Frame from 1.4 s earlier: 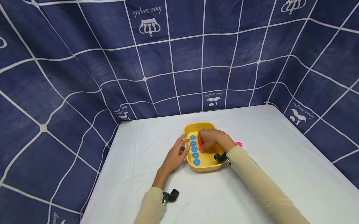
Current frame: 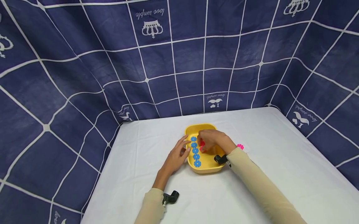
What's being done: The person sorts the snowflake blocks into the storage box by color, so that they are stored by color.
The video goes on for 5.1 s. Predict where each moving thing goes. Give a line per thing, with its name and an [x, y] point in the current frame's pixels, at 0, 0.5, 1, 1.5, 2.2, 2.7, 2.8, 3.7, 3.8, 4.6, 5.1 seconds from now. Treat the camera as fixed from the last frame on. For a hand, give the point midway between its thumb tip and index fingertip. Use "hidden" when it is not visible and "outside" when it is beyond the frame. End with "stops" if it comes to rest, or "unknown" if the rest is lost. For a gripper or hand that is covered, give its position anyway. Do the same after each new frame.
right hand: [200, 151] [198, 147] [199, 144] [199, 142] [209, 139] [220, 137] [222, 137] [237, 135] [238, 136] [239, 147] [240, 148]

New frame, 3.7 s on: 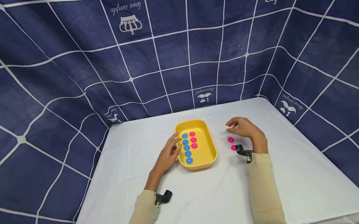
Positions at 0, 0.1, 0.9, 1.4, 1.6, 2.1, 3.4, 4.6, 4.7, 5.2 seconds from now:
pink snowflake block: [231, 139] [231, 139] [231, 140] [230, 139] [230, 139] [228, 137] [228, 128] [216, 126] [215, 126] [207, 126]
right hand: [226, 129] [228, 130] [230, 140] [230, 141] [231, 141] [229, 138] [229, 129] [217, 127] [215, 127] [208, 128]

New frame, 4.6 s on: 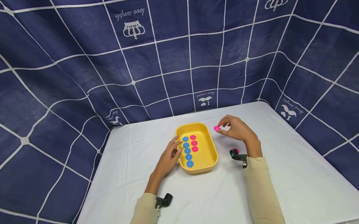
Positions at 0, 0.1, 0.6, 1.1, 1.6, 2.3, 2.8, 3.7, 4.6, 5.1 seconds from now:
pink snowflake block: [217, 129] [216, 129] [208, 129] [202, 131] [195, 134] [193, 138] [191, 141] [192, 152] [196, 157] [196, 155]
right hand: [217, 130] [216, 130] [208, 131] [201, 133] [195, 137] [192, 140] [190, 143] [192, 153] [196, 158] [195, 155]

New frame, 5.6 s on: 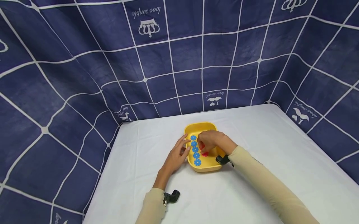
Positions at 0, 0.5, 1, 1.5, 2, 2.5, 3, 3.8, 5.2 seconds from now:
right hand: [201, 153] [199, 150] [201, 145] [204, 142] [212, 139] [219, 138] [228, 137] [239, 138] [243, 154]

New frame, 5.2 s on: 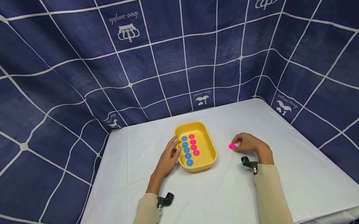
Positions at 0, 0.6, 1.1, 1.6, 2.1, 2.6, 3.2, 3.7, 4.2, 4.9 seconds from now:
pink snowflake block: [232, 146] [227, 138] [224, 131] [219, 128] [210, 128] [202, 132] [197, 136] [193, 140] [193, 143] [193, 150]
right hand: [233, 150] [228, 141] [224, 134] [219, 131] [211, 131] [201, 135] [196, 139] [192, 142] [193, 145] [194, 153]

